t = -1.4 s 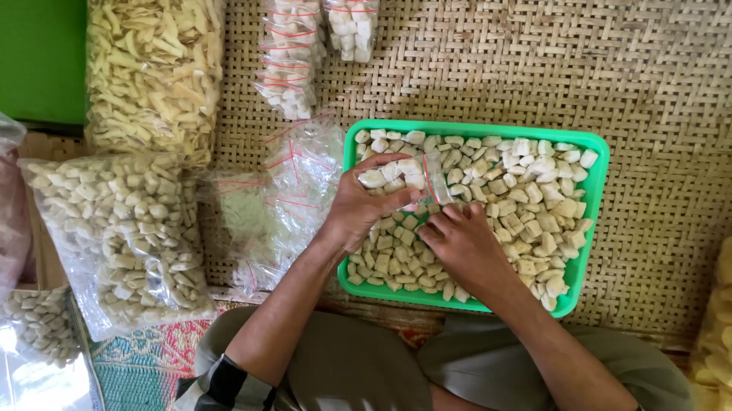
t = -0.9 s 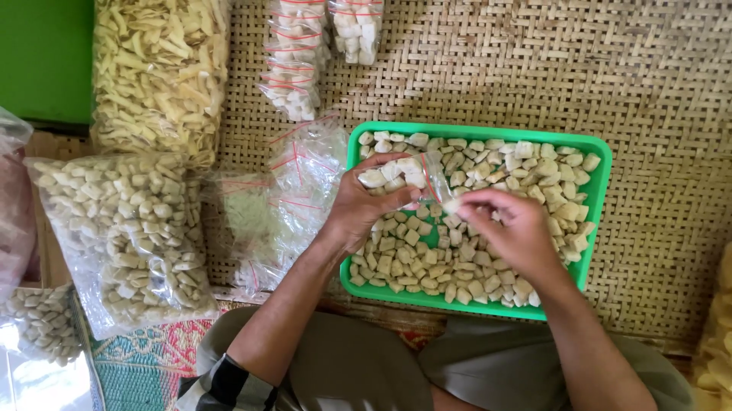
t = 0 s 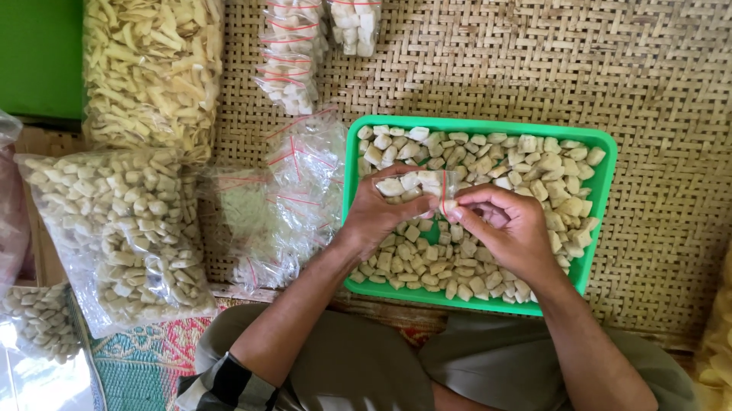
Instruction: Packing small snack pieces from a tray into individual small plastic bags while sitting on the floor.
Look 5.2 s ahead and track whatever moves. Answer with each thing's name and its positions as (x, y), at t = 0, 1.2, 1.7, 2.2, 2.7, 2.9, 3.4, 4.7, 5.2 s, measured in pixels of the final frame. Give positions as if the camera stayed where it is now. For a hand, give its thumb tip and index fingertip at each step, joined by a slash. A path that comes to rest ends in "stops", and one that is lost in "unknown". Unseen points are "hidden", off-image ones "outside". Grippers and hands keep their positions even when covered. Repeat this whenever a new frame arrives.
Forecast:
small zip bag full of snacks: (416, 188) (417, 192) (418, 193) (429, 196) (430, 197) (441, 194) (454, 190) (348, 18) (354, 4)
pale snack piece: (450, 208) (438, 213) (437, 212) (449, 216) (449, 215) (456, 210) (474, 203) hidden hidden
left hand: (435, 204)/(425, 173) (427, 201)/(421, 185) (429, 202)/(416, 176) (439, 214)/(433, 177) (437, 206)/(431, 178) (425, 175)/(436, 177) (430, 200)/(434, 178) (343, 200)/(335, 158) (338, 205)/(333, 163)
right hand: (456, 215)/(456, 205) (463, 219)/(456, 216) (451, 225)/(449, 216) (468, 224)/(466, 217) (472, 217)/(462, 214) (482, 210)/(473, 207) (487, 202)/(495, 183) (355, 7)/outside (361, 59)/(356, 66)

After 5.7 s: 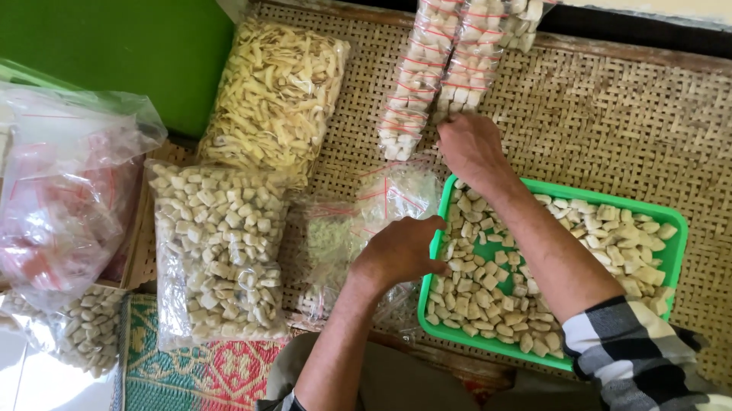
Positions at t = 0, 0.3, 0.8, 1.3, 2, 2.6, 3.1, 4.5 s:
small zip bag full of snacks: (457, 98) (497, 125) stops
small clear zip bag: hidden hidden hidden (401, 231) (617, 340) (582, 313) (563, 305) (552, 285)
left hand: (446, 270)/(441, 229) (412, 235)/(422, 224) (422, 236)/(400, 213) (405, 225)/(399, 224) (569, 351)/(573, 341) (563, 321)/(570, 319) (558, 303)/(554, 301) (531, 289)/(536, 286)
right hand: (447, 141)/(451, 143) (505, 213)/(500, 193) (555, 336)/(557, 328) (568, 342)/(573, 332) (660, 356)/(683, 316) (582, 344)/(588, 331) (578, 320)/(577, 312) (557, 326)/(563, 307)

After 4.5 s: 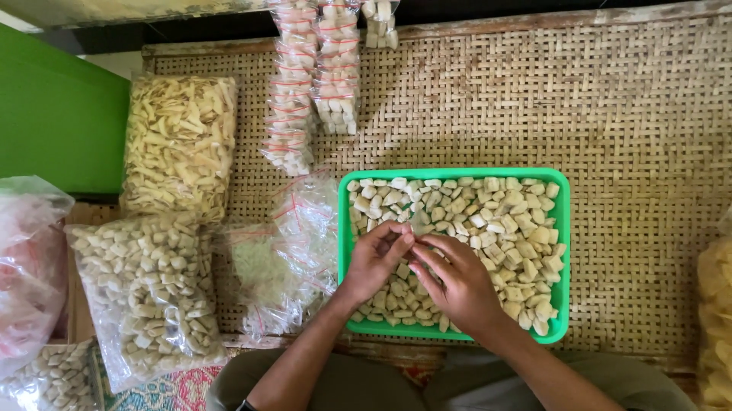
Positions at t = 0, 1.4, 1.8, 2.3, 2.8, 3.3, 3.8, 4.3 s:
small clear zip bag: (414, 228) (416, 245) (415, 246) (415, 245) (418, 246) (422, 250) (417, 246) (427, 242)
left hand: (408, 238)/(413, 234) (422, 255)/(419, 255) (422, 257)/(417, 256) (421, 260)/(415, 258) (425, 258)/(419, 260) (413, 254)/(420, 250) (412, 252)/(414, 237) (406, 241)/(413, 227)
right hand: (416, 261)/(410, 243) (423, 257)/(421, 252) (421, 255)/(421, 257) (424, 260)/(418, 259) (427, 257)/(427, 265) (424, 257)/(425, 256) (433, 256)/(415, 251) (446, 248)/(433, 236)

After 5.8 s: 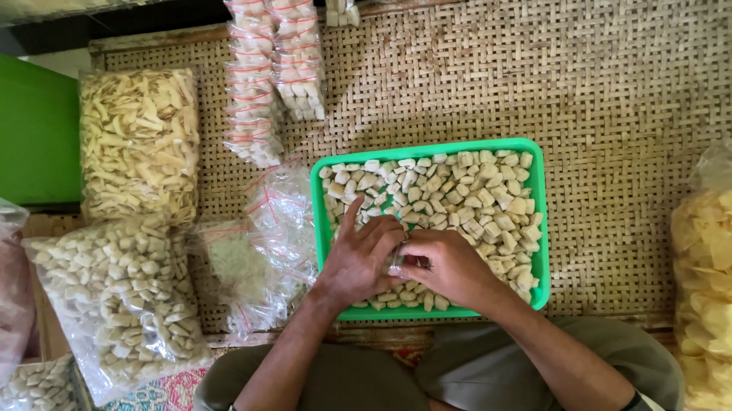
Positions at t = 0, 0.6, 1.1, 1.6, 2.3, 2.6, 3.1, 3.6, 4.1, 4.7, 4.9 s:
small clear zip bag: (396, 260) (392, 242) (391, 241) (388, 241) (400, 216) (398, 221) (401, 221) (403, 225) (396, 225) (401, 228) (403, 223)
pale snack piece: hidden (486, 176) (398, 240) (395, 245) (395, 226) (394, 226) (394, 223) (391, 229) (393, 232) (382, 239) (376, 235)
left hand: (414, 271)/(401, 237) (417, 254)/(390, 225) (408, 250)/(389, 224) (410, 269)/(382, 214) (367, 213)/(384, 211) (367, 213)/(384, 210) (368, 213)/(385, 210) (391, 230)/(391, 212) (382, 223)/(391, 218) (381, 222)/(397, 225) (390, 233)/(399, 216)
right hand: (402, 269)/(402, 262) (484, 213)/(482, 196) (409, 240)/(403, 232) (415, 247)/(402, 238) (424, 230)/(412, 222) (421, 233)/(407, 232) (424, 234)/(405, 232) (422, 232)/(406, 223) (418, 231)/(398, 220) (424, 242)/(396, 236) (426, 237)/(399, 231)

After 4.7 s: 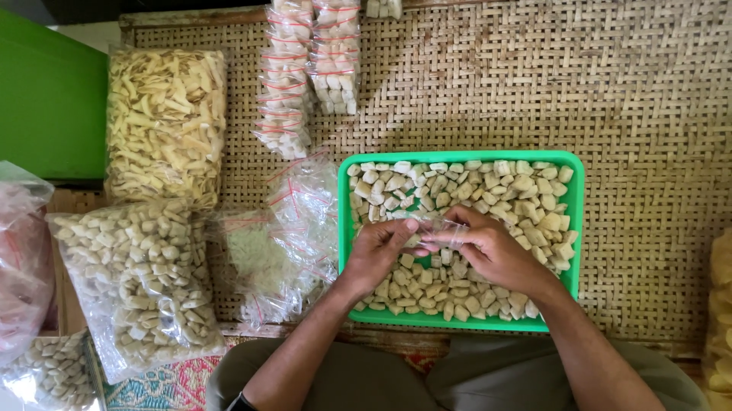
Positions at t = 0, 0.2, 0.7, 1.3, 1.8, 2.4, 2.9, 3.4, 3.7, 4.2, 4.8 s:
small clear zip bag: (432, 229) (436, 225) (409, 198) (394, 191) (389, 189) (391, 193) (395, 195) (398, 199) (401, 201) (413, 206) (423, 222)
pale snack piece: (412, 239) (406, 234) (391, 222) (374, 208) (368, 208) (373, 211) (377, 213) hidden hidden hidden hidden
pale snack piece: hidden hidden hidden hidden hidden hidden hidden hidden hidden (483, 213) (472, 224)
left hand: (413, 221)/(429, 225) (423, 234)/(431, 217) (391, 209)/(394, 198) (342, 192)/(376, 193) (336, 191)/(362, 201) (340, 195)/(364, 202) (345, 198)/(372, 197) (349, 202)/(367, 208) (352, 203)/(374, 205) (391, 220)/(395, 209) (406, 230)/(413, 215)
right hand: (455, 246)/(428, 237) (458, 240)/(431, 233) (476, 239)/(464, 235) (404, 269)/(406, 251) (384, 293)/(381, 282) (441, 268)/(420, 234) (494, 231)/(493, 212) (496, 240)/(490, 220) (487, 245)/(493, 230) (492, 225)/(493, 221) (490, 225)/(472, 218)

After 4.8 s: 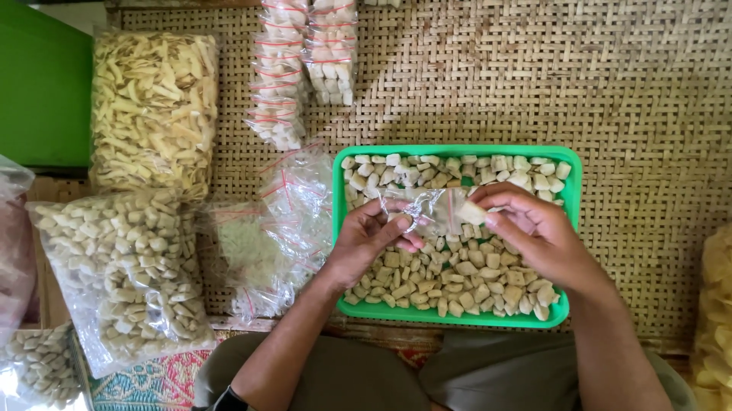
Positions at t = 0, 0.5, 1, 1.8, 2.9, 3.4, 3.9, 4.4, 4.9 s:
small clear zip bag: (421, 211) (409, 219) (419, 222) (407, 219) (415, 224) (420, 228) (418, 224) (417, 226) (394, 194)
pale snack piece: (471, 213) (452, 228) (430, 224) (417, 215) (405, 218) (399, 223) (397, 216) (391, 222) (376, 209)
left hand: (404, 219)/(411, 204) (415, 230)/(408, 215) (426, 234)/(421, 215) (415, 224)/(419, 212) (408, 229)/(417, 218) (413, 239)/(421, 215) (400, 216)/(419, 208) (401, 218)/(416, 214) (361, 185)/(375, 184)
right hand: (490, 215)/(472, 208) (467, 226)/(450, 218) (455, 230)/(445, 220) (437, 221)/(433, 206) (436, 230)/(427, 216) (441, 236)/(417, 229) (446, 230)/(420, 210) (442, 238)/(413, 226) (477, 210)/(463, 194)

